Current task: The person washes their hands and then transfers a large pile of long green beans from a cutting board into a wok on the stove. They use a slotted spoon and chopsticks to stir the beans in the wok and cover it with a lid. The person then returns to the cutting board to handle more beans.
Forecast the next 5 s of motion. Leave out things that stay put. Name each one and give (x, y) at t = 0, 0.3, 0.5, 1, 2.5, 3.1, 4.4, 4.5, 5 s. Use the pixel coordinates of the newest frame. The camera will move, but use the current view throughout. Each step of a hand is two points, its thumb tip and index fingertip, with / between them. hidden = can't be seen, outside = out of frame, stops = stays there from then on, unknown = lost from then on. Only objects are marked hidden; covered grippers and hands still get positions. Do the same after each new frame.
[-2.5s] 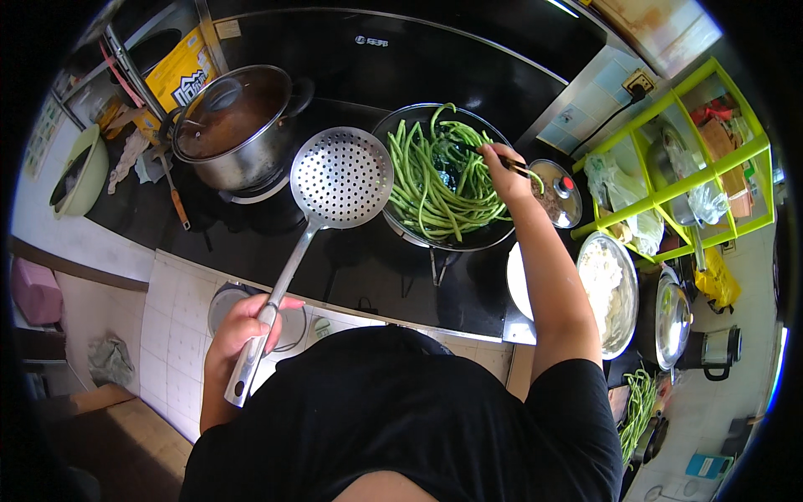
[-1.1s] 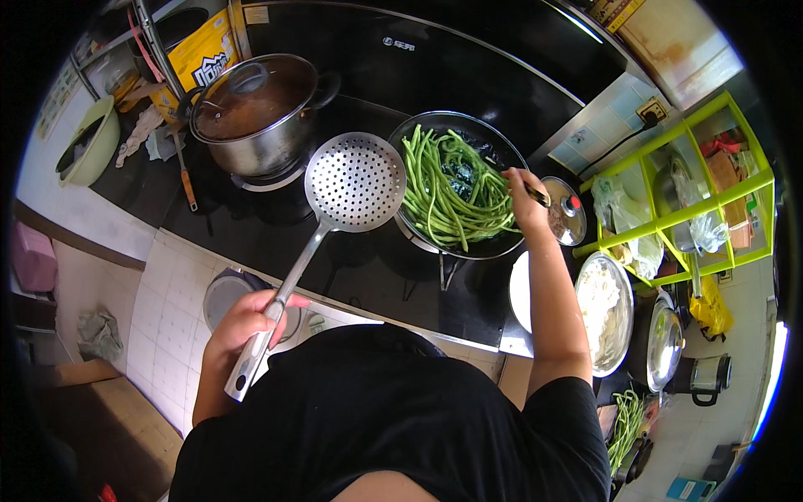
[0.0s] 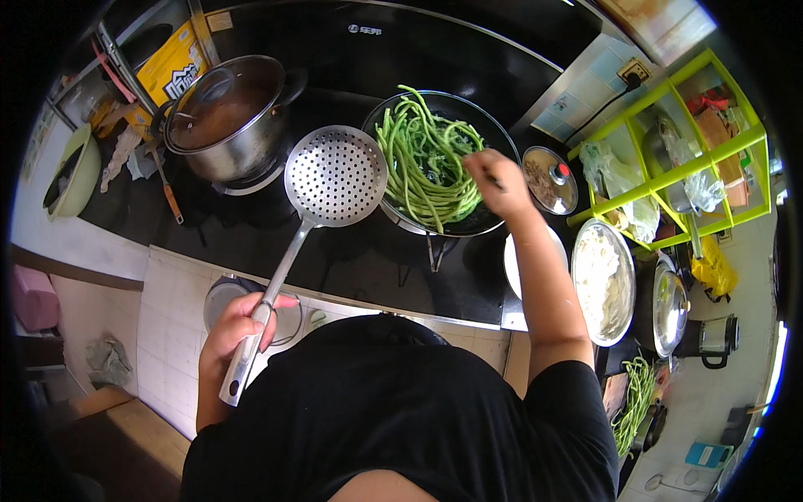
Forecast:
pair of black chopsticks: (483, 172) (513, 173) (505, 182) (500, 213) (511, 192) (488, 211) (493, 221) (508, 228) (488, 220)
right hand: (469, 165)/(470, 167) (511, 161)/(505, 164) (500, 173)/(491, 177) (512, 211)/(502, 217) (520, 182)/(509, 186) (488, 204)/(482, 207) (487, 219)/(488, 217) (506, 222)/(505, 223) (484, 217)/(488, 218)

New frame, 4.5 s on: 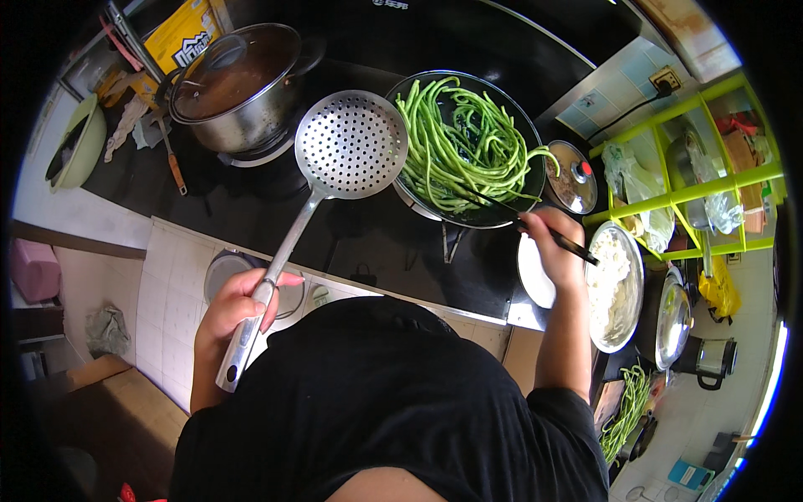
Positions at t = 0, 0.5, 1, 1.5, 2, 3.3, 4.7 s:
steel slotted spoon: (319, 193) (324, 193) (314, 195) (292, 210) (310, 212) (320, 195) (320, 195)
pair of black chopsticks: (529, 225) (510, 214) (509, 213) (535, 224) (509, 227) (462, 231) (550, 306)
left hand: (258, 309)/(295, 281) (265, 304)/(302, 277) (258, 307)/(295, 278) (255, 301)/(289, 280) (283, 280)/(307, 265) (239, 242)/(248, 244) (219, 46)/(236, 39)
right hand: (529, 218)/(527, 219) (506, 210)/(510, 212) (513, 213)/(510, 212) (551, 240)/(542, 233) (527, 252)/(523, 241) (473, 251)/(477, 249) (560, 323)/(552, 318)

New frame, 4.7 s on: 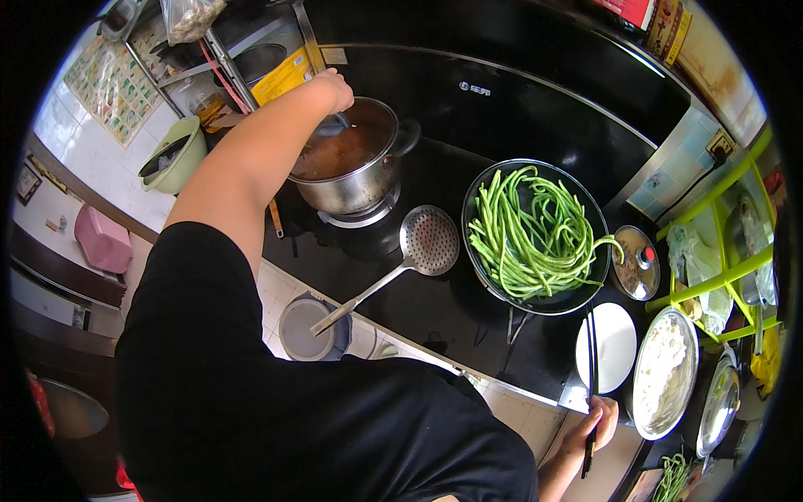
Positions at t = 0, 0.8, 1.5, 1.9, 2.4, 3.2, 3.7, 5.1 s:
pair of black chopsticks: (593, 389) (594, 386) (587, 386) (591, 364) (569, 285) (544, 283) (553, 309) (564, 322)
left hand: (323, 113)/(338, 109) (333, 121)/(323, 118) (321, 114)/(319, 103) (405, 232)/(403, 226) (392, 319)/(398, 319) (382, 332)/(387, 329) (398, 160)/(385, 135) (376, 138)/(367, 111)
right hand: (599, 406)/(594, 401) (600, 405)/(595, 400) (593, 402)/(590, 396) (602, 386)/(595, 379) (554, 275)/(557, 273) (550, 281)/(547, 280) (569, 313)/(568, 312) (571, 330)/(570, 332)

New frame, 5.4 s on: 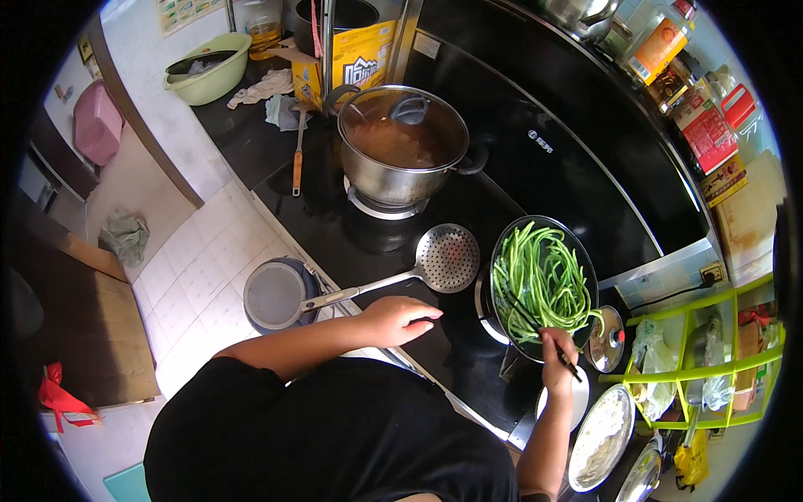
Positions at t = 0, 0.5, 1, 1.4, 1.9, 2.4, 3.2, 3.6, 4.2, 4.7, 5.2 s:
pair of black chopsticks: (546, 336) (586, 297) (590, 302) (568, 292) (604, 313) (620, 351) (546, 324) (584, 320) (606, 383) (598, 380) (593, 372)
left hand: (429, 327)/(440, 314) (386, 338)/(393, 330) (388, 341)/(396, 332) (390, 338)/(397, 330) (389, 340)/(397, 332) stops
right hand: (548, 337)/(546, 334) (590, 294)/(587, 291) (588, 292)/(583, 288) (571, 286)/(565, 285) (599, 295)/(599, 294) (626, 339)/(619, 336) (544, 327)/(546, 325) (585, 319)/(586, 318) (608, 364)/(601, 360) (602, 376)/(595, 371) (597, 365)/(593, 364)

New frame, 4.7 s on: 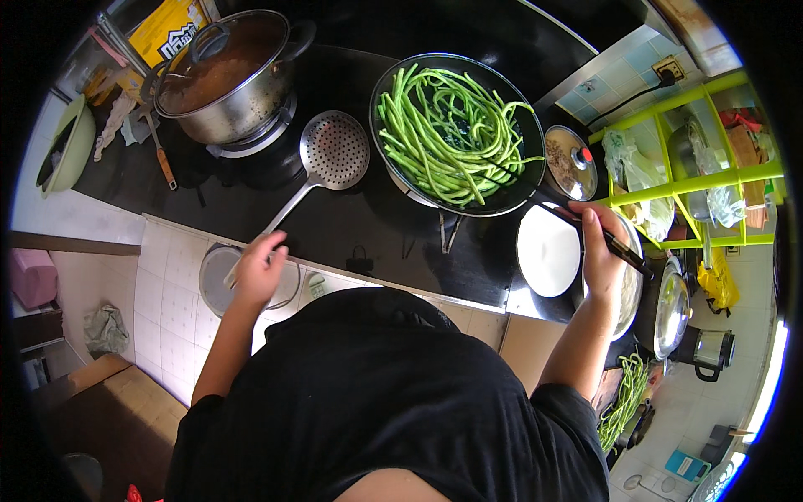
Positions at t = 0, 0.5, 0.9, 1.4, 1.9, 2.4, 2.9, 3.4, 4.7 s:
pair of black chopsticks: (575, 217) (564, 208) (516, 206) (513, 200) (530, 214) (458, 187) (543, 196) (547, 194) (474, 127)
left hand: (284, 252)/(282, 237) (259, 278)/(249, 278) (266, 289)/(253, 292) (260, 276)/(252, 271) (247, 269)/(242, 258) (247, 269)/(243, 258) (262, 284)/(257, 273) (264, 288)/(256, 275) (300, 314)/(289, 301)
right hand: (577, 211)/(566, 207) (566, 199)/(560, 199) (519, 199)/(517, 199) (524, 195)/(518, 195) (543, 211)/(536, 210) (454, 166)/(459, 175) (545, 192)/(542, 187) (549, 197)/(543, 192) (467, 130)/(469, 124)

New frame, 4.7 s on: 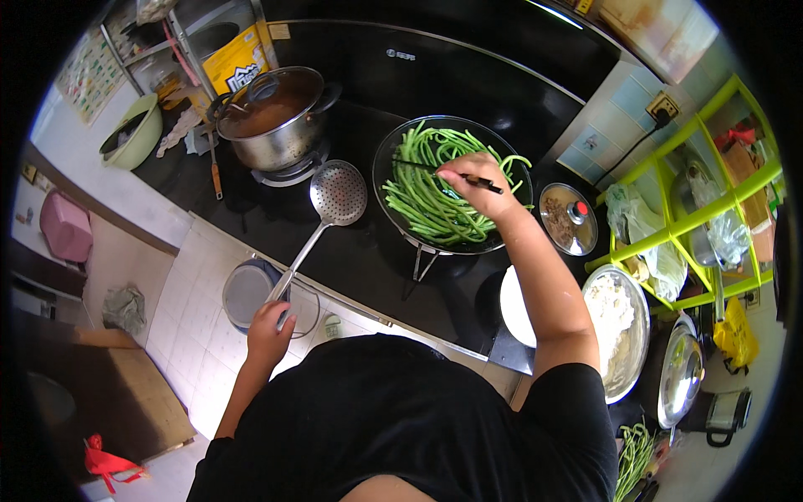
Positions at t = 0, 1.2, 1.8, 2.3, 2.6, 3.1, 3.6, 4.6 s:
pair of black chopsticks: (452, 174) (482, 159) (500, 240) (441, 321) (428, 370) (343, 423) (377, 444) (461, 327)
left hand: (293, 318)/(287, 306) (287, 349)/(279, 339) (308, 347)/(303, 336) (291, 374)/(294, 361) (280, 388)/(283, 375) (258, 432)/(259, 423) (249, 442)/(249, 433) (258, 362)/(264, 351)
right hand: (445, 176)/(448, 172) (479, 157)/(481, 155) (501, 247)/(500, 241) (436, 335)/(435, 327) (424, 365)/(424, 360) (337, 426)/(334, 418) (361, 433)/(369, 432) (451, 317)/(456, 313)

